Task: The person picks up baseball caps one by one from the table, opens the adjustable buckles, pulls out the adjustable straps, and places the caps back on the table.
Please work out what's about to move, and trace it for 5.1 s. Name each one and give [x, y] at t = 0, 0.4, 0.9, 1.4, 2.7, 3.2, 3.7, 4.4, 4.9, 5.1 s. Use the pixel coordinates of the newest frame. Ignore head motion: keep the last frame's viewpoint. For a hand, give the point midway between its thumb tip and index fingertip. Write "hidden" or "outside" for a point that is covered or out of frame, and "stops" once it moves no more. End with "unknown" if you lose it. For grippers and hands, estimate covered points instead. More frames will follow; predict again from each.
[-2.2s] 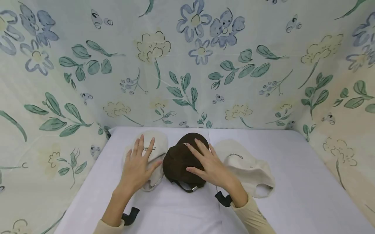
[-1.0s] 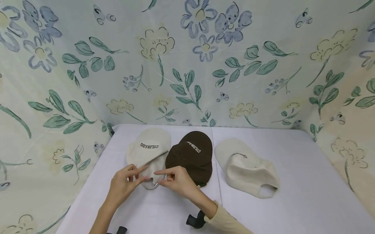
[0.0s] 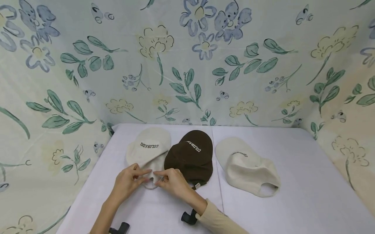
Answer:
cream baseball cap with COLORADO lettering: [149, 155] [149, 155] [149, 154] [148, 154] [148, 156] [147, 159] [150, 166] [149, 173] [145, 172] [146, 172]
left hand: [152, 177] [151, 177] [150, 178] [150, 177] [151, 177] [153, 173] [157, 169] [164, 159] [156, 152] [155, 151]
right hand: [157, 179] [157, 178] [156, 179] [155, 178] [154, 177] [156, 174] [163, 169] [174, 163] stops

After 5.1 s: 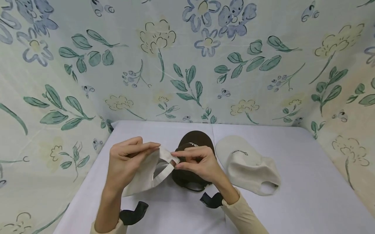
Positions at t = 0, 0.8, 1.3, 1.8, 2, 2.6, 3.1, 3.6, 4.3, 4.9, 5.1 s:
cream baseball cap with COLORADO lettering: [148, 171] [149, 173] [147, 173] [147, 173] [147, 173] [148, 173] [150, 171] [146, 162] [154, 162] [154, 158] [154, 157]
left hand: [157, 149] [161, 151] [159, 152] [160, 152] [160, 152] [159, 151] [166, 152] [187, 156] [192, 153] [180, 146] [179, 145]
right hand: [177, 162] [180, 166] [182, 165] [182, 166] [181, 165] [186, 156] [190, 146] [194, 141] [198, 138] [197, 139] [195, 140]

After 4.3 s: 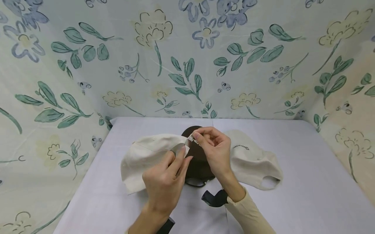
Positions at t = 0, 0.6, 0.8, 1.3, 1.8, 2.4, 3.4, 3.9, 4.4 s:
cream baseball cap with COLORADO lettering: [151, 160] [152, 156] [152, 155] [150, 155] [147, 154] [145, 154] [146, 149] [145, 151] [147, 152]
left hand: [191, 151] [178, 144] [176, 142] [174, 143] [165, 139] [154, 137] [153, 132] [155, 134] [156, 137]
right hand: [198, 134] [196, 135] [194, 136] [191, 136] [186, 142] [176, 147] [171, 138] [173, 135] [174, 133]

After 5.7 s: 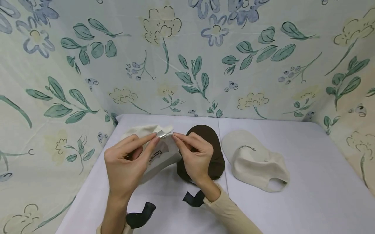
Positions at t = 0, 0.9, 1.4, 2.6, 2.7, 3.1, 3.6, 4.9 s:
cream baseball cap with COLORADO lettering: [152, 152] [148, 159] stops
left hand: [159, 139] [158, 148] [158, 149] [161, 149] [161, 148] [158, 146] [160, 149] [159, 141]
right hand: [177, 137] [173, 147] [172, 151] stops

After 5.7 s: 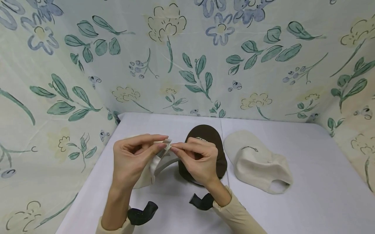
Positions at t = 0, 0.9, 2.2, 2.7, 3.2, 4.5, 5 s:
cream baseball cap with COLORADO lettering: [150, 161] [150, 159] [155, 156] [158, 154] [158, 154] [159, 151] [159, 150]
left hand: [166, 143] [160, 138] [170, 143] [179, 140] [183, 138] [178, 135] [175, 133]
right hand: [175, 150] [172, 150] [185, 141] [191, 135] [195, 133] [193, 133] [192, 134]

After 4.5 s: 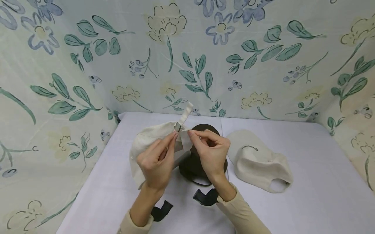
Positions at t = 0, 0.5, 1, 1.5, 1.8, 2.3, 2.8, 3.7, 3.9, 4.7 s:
cream baseball cap with COLORADO lettering: [159, 151] [159, 150] [158, 149] [158, 149] [159, 149] [161, 149] [164, 148] stops
left hand: [178, 134] [176, 133] [175, 134] [177, 137] [178, 137] [176, 137] [178, 140] [162, 133] stops
right hand: [193, 133] [192, 133] [187, 135] [185, 138] [187, 138] [192, 134] [200, 128] [203, 124] [199, 127] [198, 128]

